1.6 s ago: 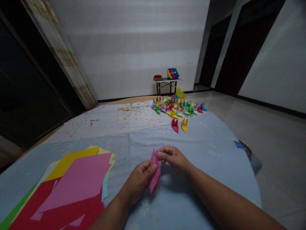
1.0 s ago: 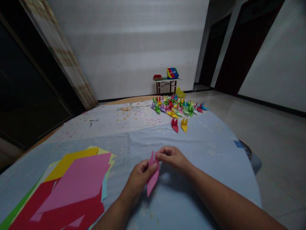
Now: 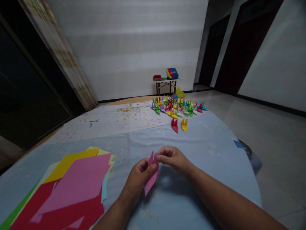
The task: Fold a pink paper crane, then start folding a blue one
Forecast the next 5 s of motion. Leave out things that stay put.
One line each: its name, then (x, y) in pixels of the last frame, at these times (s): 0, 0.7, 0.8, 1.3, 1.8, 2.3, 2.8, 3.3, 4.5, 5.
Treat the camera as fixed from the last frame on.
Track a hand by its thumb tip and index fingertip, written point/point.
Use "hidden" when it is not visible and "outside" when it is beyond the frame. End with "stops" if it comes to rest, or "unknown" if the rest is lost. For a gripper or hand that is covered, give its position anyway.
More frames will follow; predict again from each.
pink paper crane: (153, 174) (155, 165) (154, 165) (151, 165) (152, 175) (153, 176) (152, 177) (152, 176) (154, 180) (155, 177)
left hand: (157, 166)/(156, 165) (150, 171)/(153, 168) (150, 170)/(153, 169) (153, 166)/(153, 166) (155, 163)/(156, 163) (157, 165)/(153, 160) (158, 165)/(155, 163) (157, 164)/(156, 162) (161, 167)/(159, 169) (161, 167)/(159, 164)
right hand: (157, 158)/(157, 159) (158, 161)/(159, 159) (158, 162)/(159, 159) (157, 164)/(157, 161) (157, 161)/(159, 160) (156, 159)/(157, 161) (156, 161)/(157, 163) (156, 161)/(157, 162) (159, 151)/(161, 156) (156, 158)/(158, 161)

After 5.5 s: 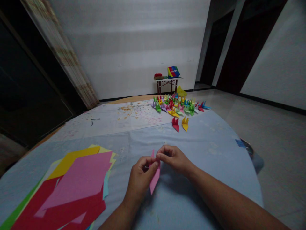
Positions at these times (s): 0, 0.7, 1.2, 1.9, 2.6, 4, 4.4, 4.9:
pink paper crane: (155, 174) (155, 174) (154, 171) (154, 172) (153, 173) (155, 167) stops
left hand: (160, 163)/(159, 163) (159, 163)/(159, 162) (156, 159)/(147, 154) (152, 156)/(150, 152) (150, 155)/(150, 155) (157, 159)/(158, 160) (157, 159)/(155, 153) (159, 161)/(158, 156)

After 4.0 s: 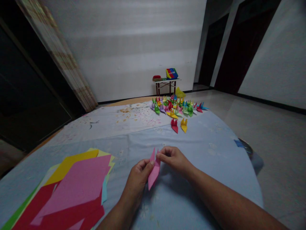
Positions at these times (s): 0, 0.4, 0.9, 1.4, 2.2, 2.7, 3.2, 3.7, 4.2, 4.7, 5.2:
pink paper crane: (154, 170) (155, 171) (155, 172) (156, 176) (154, 175) (154, 175) (154, 177) (154, 177) (154, 178) (153, 177) (152, 176)
left hand: (156, 162)/(157, 162) (156, 162)/(154, 156) (158, 164)/(157, 159) (159, 168)/(156, 162) (158, 163)/(156, 162) (158, 162)/(157, 162) (158, 163)/(157, 165) (159, 164)/(158, 166) (159, 164)/(159, 161) (157, 162)/(157, 160) (155, 160)/(157, 158)
right hand: (156, 155)/(160, 160) (158, 153)/(158, 158) (157, 159)/(158, 161) (156, 163)/(160, 165) (159, 151)/(157, 157) (158, 158)/(156, 157) (159, 160)/(156, 155) (161, 160)/(158, 158) (158, 160)/(157, 158) stops

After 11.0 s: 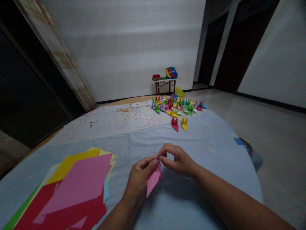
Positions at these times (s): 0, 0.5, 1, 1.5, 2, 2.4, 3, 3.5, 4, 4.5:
left hand: (159, 161)/(160, 158) (159, 161)/(161, 166) (158, 160)/(160, 162) (160, 162)/(161, 163) (160, 161)/(161, 163) (158, 159)/(160, 164) (155, 158)/(157, 160) (159, 160)/(160, 157) (160, 162)/(160, 158) (161, 163)/(162, 160)

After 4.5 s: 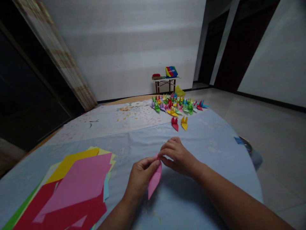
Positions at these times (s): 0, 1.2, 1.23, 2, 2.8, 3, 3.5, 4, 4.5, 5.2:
left hand: (161, 162)/(162, 159) (157, 159)/(159, 158) (157, 159)/(159, 158) (157, 157)/(158, 159) (155, 157)/(155, 158) (156, 158)/(156, 158) (155, 158)/(156, 158) (156, 157)/(156, 158) (156, 157)/(157, 157) (158, 159)/(159, 159)

